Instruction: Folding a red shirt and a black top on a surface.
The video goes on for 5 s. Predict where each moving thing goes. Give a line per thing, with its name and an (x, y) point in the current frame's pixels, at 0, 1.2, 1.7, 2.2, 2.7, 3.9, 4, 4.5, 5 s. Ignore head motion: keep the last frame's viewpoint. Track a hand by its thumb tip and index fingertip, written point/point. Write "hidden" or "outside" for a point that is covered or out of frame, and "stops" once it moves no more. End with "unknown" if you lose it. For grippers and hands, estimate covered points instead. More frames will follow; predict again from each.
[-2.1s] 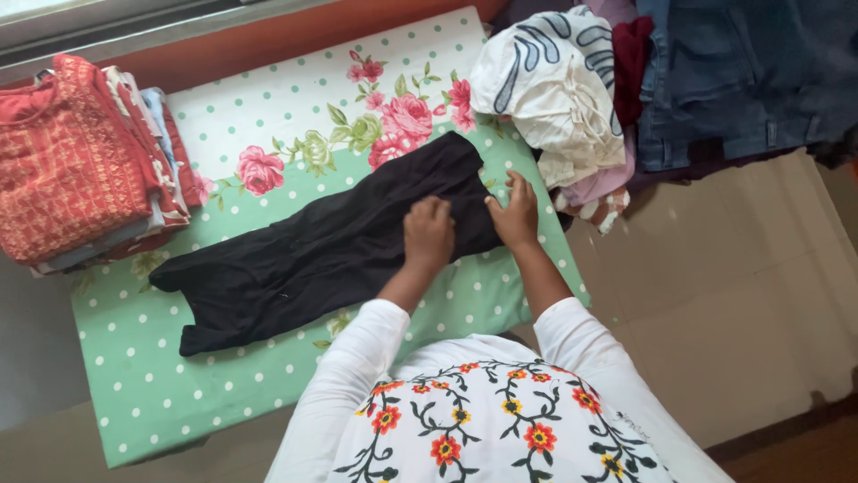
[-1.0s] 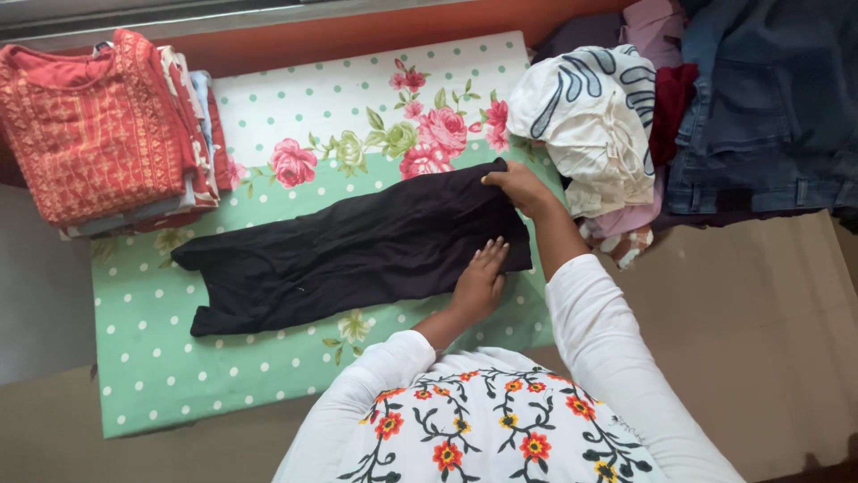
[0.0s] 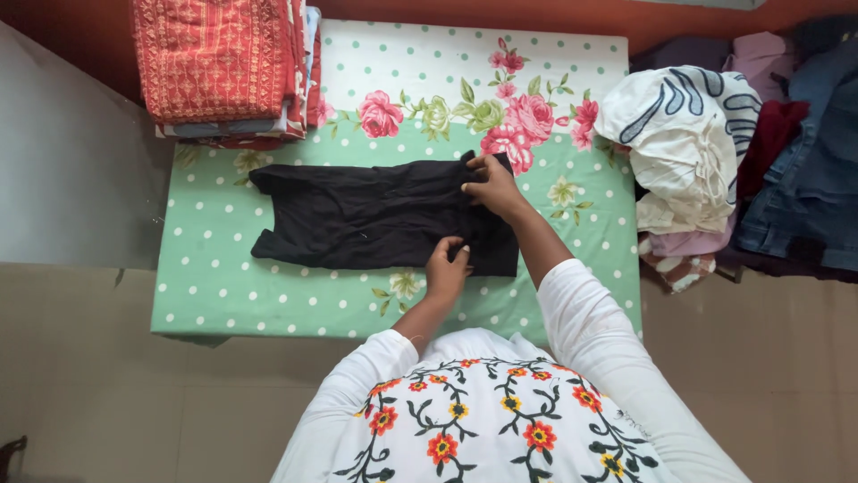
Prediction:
black top: (386, 216) (384, 225) (384, 225) (384, 225) (387, 230) (386, 236) (385, 236) (363, 238) (337, 238)
left hand: (467, 248)/(465, 242) (440, 174)/(433, 166) (474, 250)/(468, 215) (491, 283)/(493, 246) (506, 294)/(483, 241) (481, 274)/(484, 277) (462, 266)/(470, 260) (367, 267)/(379, 263) (299, 262)/(301, 261)
right hand: (464, 187)/(469, 165) (460, 267)/(459, 260) (482, 237)/(488, 209) (498, 219)/(523, 196) (488, 218)/(491, 215) (495, 186)/(494, 183) (479, 183)/(482, 179) (370, 185)/(379, 179) (297, 187)/(312, 184)

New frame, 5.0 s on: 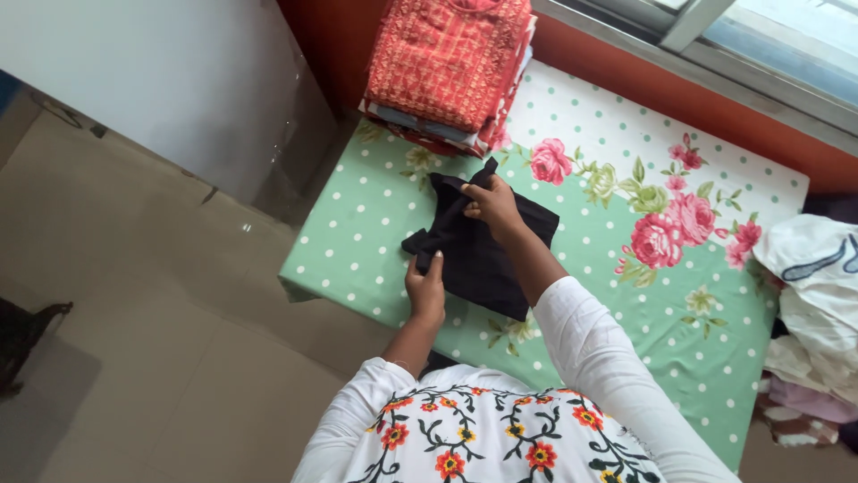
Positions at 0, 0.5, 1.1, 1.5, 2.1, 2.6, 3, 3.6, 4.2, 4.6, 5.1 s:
black top: (480, 244) (463, 233) (460, 221) (461, 221) (520, 216) (587, 246) (549, 278) (544, 269) (553, 268) (552, 265) (559, 256)
left hand: (439, 253)/(437, 252) (415, 242)/(389, 226) (470, 247)/(446, 210) (476, 245)/(442, 220) (483, 209)/(487, 206) (552, 224)/(587, 226) (494, 261)/(496, 273) (505, 215)/(507, 217) (521, 207)/(524, 209) (515, 205)/(506, 199) (560, 264)/(565, 234)
right hand: (464, 186)/(474, 187) (449, 187)/(451, 177) (487, 210)/(503, 178) (501, 228)/(545, 220) (535, 245)/(527, 223) (592, 300)/(568, 264) (576, 300)/(569, 284) (613, 246)/(606, 253) (613, 247)/(619, 249) (619, 245)/(626, 244) (563, 256)/(587, 233)

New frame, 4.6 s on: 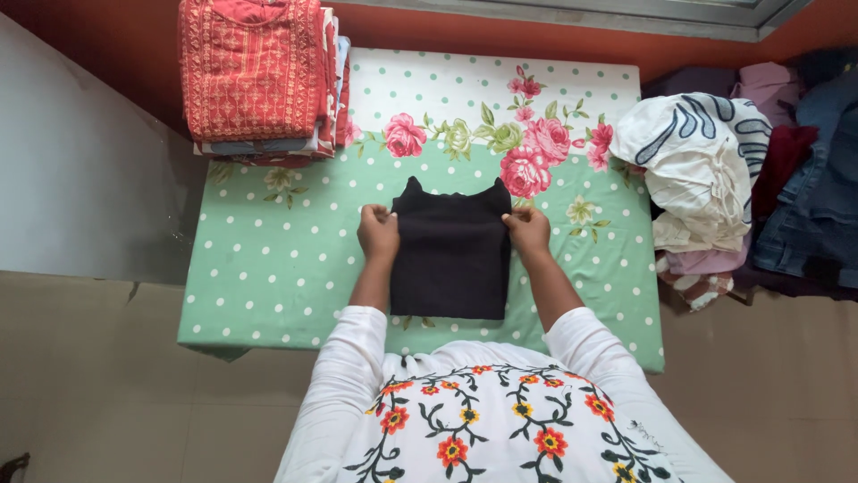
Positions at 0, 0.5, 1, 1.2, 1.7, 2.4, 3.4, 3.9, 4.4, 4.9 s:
black top: (450, 255) (446, 247) (451, 251) (450, 248) (449, 250) (452, 255) (453, 275) (413, 273) (320, 270) (277, 225)
left hand: (393, 214)/(383, 211) (450, 254)/(444, 225) (440, 257)/(423, 224) (446, 265)/(425, 233) (431, 270)/(392, 242) (420, 234)/(413, 236) (404, 262)/(412, 258) (360, 264)/(371, 254) (263, 267)/(282, 255) (221, 224)/(242, 213)
right hand: (504, 214)/(511, 210) (450, 246)/(464, 216) (467, 247)/(491, 216) (452, 256)/(477, 221) (472, 260)/(510, 231) (485, 240)/(481, 240) (496, 257)/(482, 238) (456, 257)/(443, 234) (357, 259)/(353, 234) (312, 213)/(309, 189)

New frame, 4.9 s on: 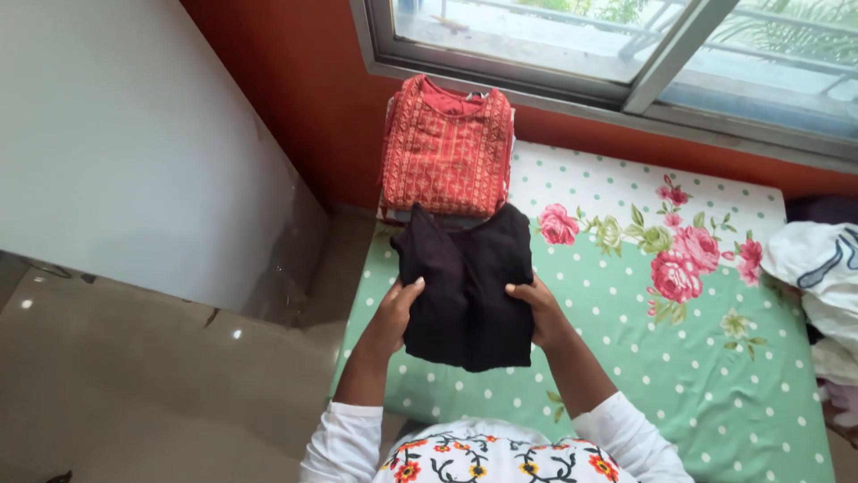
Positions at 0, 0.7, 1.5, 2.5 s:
black top: (465, 291) (453, 158) (449, 158) (453, 166)
left hand: (417, 282)/(425, 272) (409, 142)/(421, 146) (407, 184)/(399, 168) (451, 158)/(435, 123)
right hand: (509, 289)/(499, 262) (495, 154)/(490, 141) (494, 194)/(511, 169) (455, 155)/(479, 129)

